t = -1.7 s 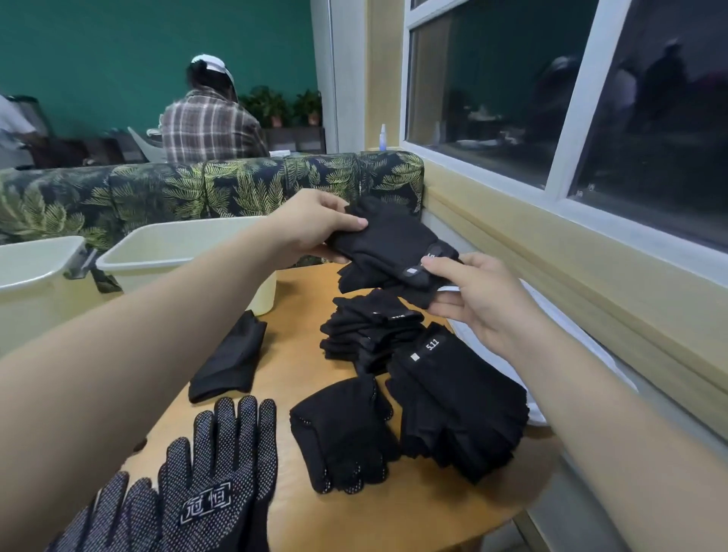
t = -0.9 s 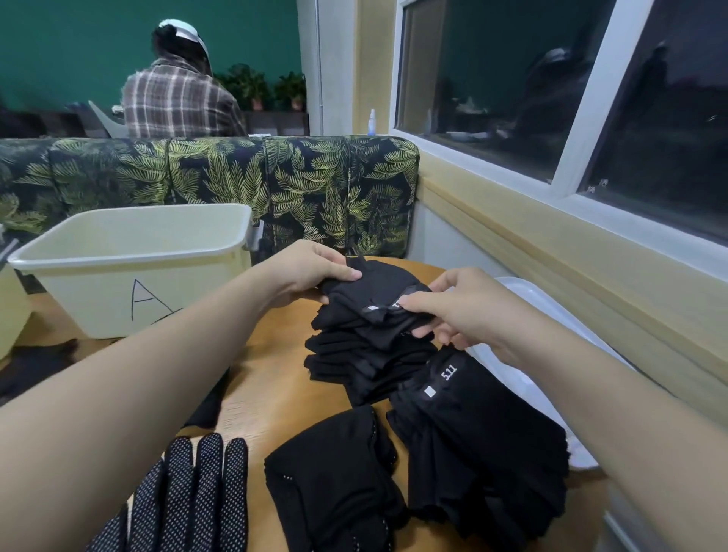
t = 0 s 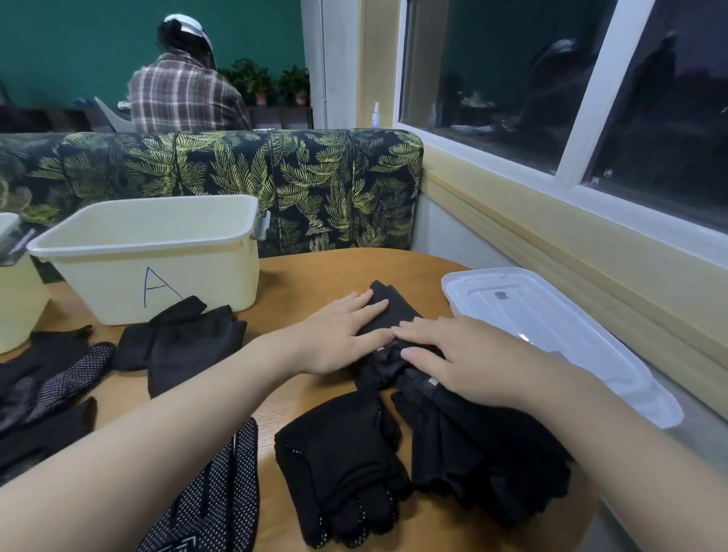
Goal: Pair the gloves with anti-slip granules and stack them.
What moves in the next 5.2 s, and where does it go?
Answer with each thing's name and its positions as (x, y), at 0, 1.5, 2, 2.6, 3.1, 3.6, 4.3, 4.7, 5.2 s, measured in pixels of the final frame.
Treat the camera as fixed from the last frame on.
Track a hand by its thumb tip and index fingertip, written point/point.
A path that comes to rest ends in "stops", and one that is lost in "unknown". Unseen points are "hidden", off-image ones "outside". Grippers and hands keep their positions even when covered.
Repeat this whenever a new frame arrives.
black fingerless gloves: (389, 319) (385, 293) stops
left hand: (390, 331)/(387, 298) outside outside outside outside outside outside outside outside
right hand: (406, 345)/(385, 325) outside outside outside outside outside (32, 509)/(16, 514) outside outside

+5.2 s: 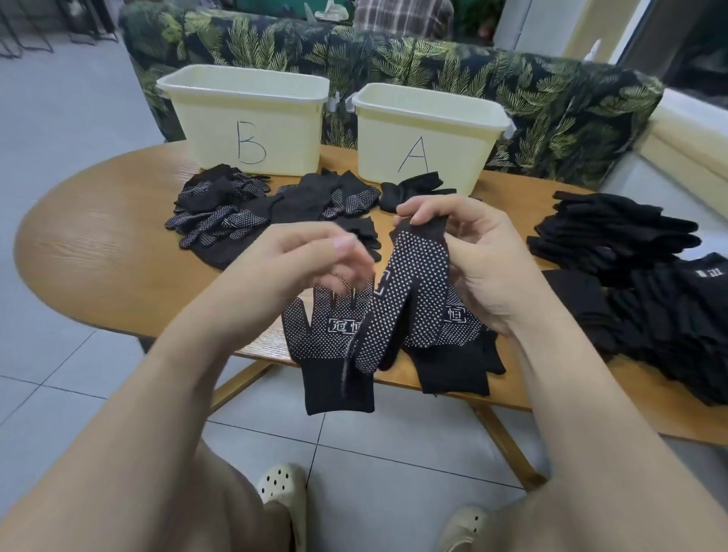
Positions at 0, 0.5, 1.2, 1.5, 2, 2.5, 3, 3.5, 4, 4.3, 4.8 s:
black glove with white anti-slip dots: (406, 285) (391, 284) (364, 256) (356, 245) (345, 209) (250, 210) (245, 261) (250, 334) (238, 320) (246, 317) (250, 312)
left hand: (352, 244)/(372, 261) (394, 245)/(392, 253) (358, 222)/(360, 220) (348, 217)/(354, 209) (333, 172)/(346, 172) (221, 169)/(243, 148) (214, 216)/(236, 211) (251, 302)/(247, 321) (242, 293)/(253, 294) (239, 299)/(240, 301) (291, 319)/(301, 280)
right hand: (416, 242)/(413, 228) (411, 239)/(409, 211) (400, 235)/(390, 224) (395, 230)/(386, 218) (418, 198)/(419, 192) (304, 265)/(288, 249) (315, 271)/(288, 255) (299, 303)/(312, 295) (308, 316)/(323, 319) (305, 278)/(313, 280) (322, 262)/(325, 254)

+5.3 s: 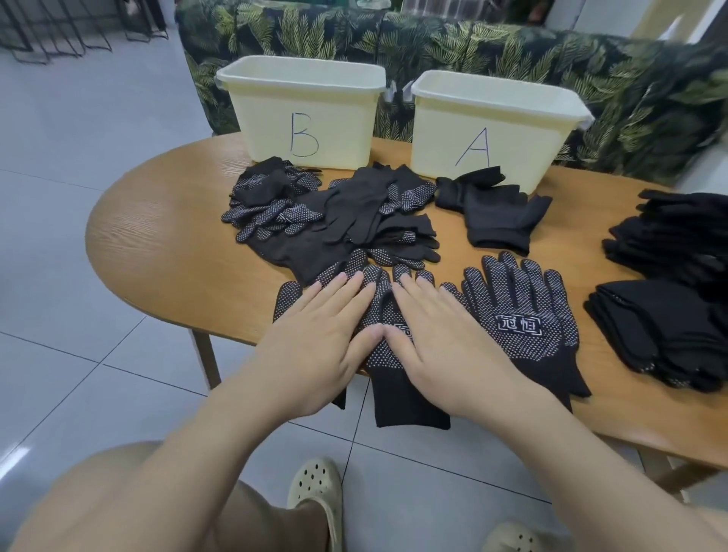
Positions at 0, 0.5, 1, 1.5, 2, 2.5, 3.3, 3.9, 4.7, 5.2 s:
black glove with white anti-slip dots: (324, 324) (358, 324) stops
black glove with white anti-slip dots: (362, 201) (362, 201) (356, 205) (358, 191) (423, 170) (512, 266) (537, 264) (497, 247) (487, 245) (455, 229)
left hand: (378, 326)/(375, 276) (397, 300)/(380, 263) (405, 297)/(397, 255) (379, 223)/(357, 194) (384, 166)/(396, 169) (457, 223)/(471, 228) (514, 273)/(531, 225) (483, 209)/(496, 235) (492, 199)/(492, 187) (445, 165)/(444, 156)
right hand: (385, 319)/(395, 275) (406, 289)/(406, 261) (381, 199)/(363, 179) (374, 183)/(363, 183) (428, 111)/(422, 134) (539, 215)/(523, 232) (549, 231)/(527, 220) (526, 230)/(522, 211) (511, 288)/(490, 272) (499, 290)/(487, 273)

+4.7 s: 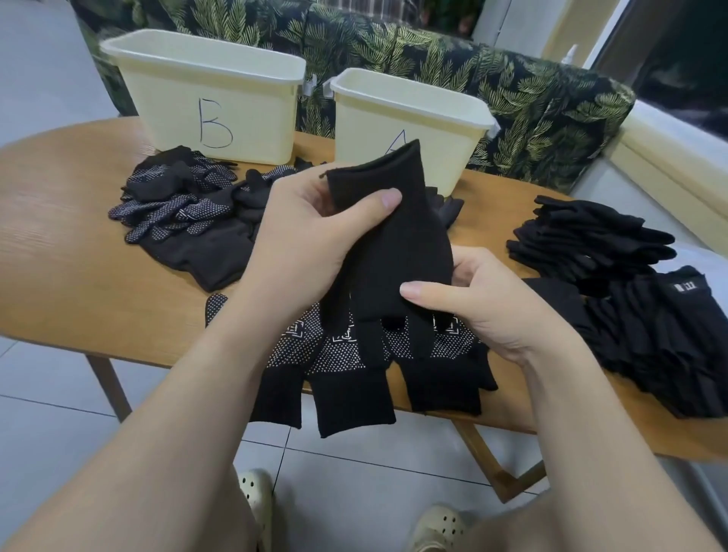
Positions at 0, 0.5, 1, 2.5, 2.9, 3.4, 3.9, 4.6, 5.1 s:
black glove with white anti-slip dots: (389, 248) (360, 232) (299, 160) (292, 348) (301, 345) (309, 345) stops
left hand: (389, 202)/(389, 191) (342, 166)/(342, 156) (289, 94)/(292, 79) (288, 456)/(302, 399) (299, 361)/(296, 320) (306, 358)/(303, 302) (306, 356)/(307, 303) (306, 355)/(316, 316) (305, 355)/(315, 314)
right hand: (410, 291)/(394, 275) (404, 292)/(393, 275) (338, 223)/(331, 207) (315, 305)/(308, 300) (305, 339)/(308, 278) (353, 306)/(344, 286) (360, 270)/(344, 274) (318, 282)/(345, 313) (349, 272)/(366, 272)

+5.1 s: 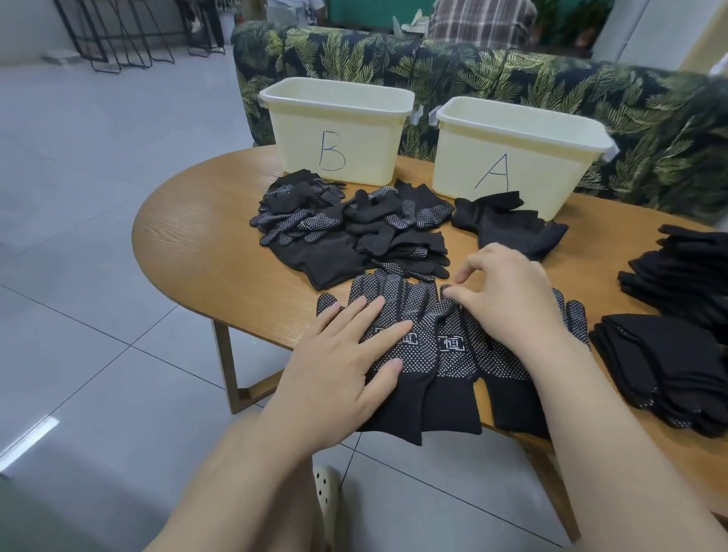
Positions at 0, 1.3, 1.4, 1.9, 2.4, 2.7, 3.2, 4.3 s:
black glove with white anti-slip dots: hidden (327, 203) (333, 177) (405, 257) (438, 248) (439, 256) (446, 265) (496, 277)
left hand: (394, 356)/(405, 321) (335, 164)/(338, 170) (337, 129)/(344, 135) (386, 215)/(392, 214) (412, 215)/(422, 234) (401, 242)/(423, 235) (417, 260)/(430, 256) (477, 291)/(474, 280)
right hand: (440, 287)/(457, 288) (413, 252)/(408, 260) (406, 246)/(400, 245) (407, 238)/(408, 240) (449, 210)/(447, 213) (461, 198)/(456, 195) (505, 195)/(495, 190) (524, 211)/(514, 203)

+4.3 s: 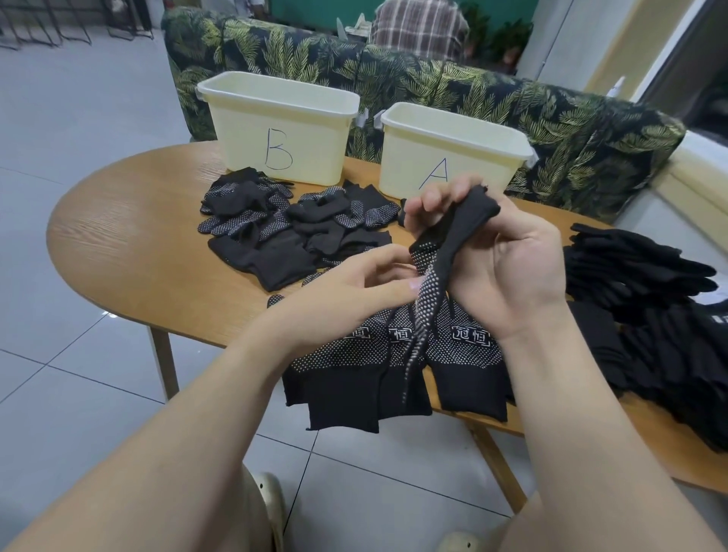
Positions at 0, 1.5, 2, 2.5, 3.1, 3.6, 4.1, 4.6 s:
black glove with white anti-slip dots: (438, 271) (368, 221) (348, 241) (329, 317) (334, 330) (334, 348) (344, 354) (349, 350)
left hand: (422, 285)/(419, 275) (327, 260)/(311, 270) (311, 262)/(310, 263) (311, 291)/(299, 289) (298, 281)/(293, 289) (297, 288)/(295, 295) (354, 346)/(349, 296) (370, 365)/(356, 292)
right hand: (459, 210)/(451, 202) (386, 186)/(379, 168) (365, 221)/(355, 212) (360, 340)/(335, 330) (362, 363)/(358, 349) (334, 428)/(341, 405) (391, 318)/(389, 315) (373, 280)/(377, 289)

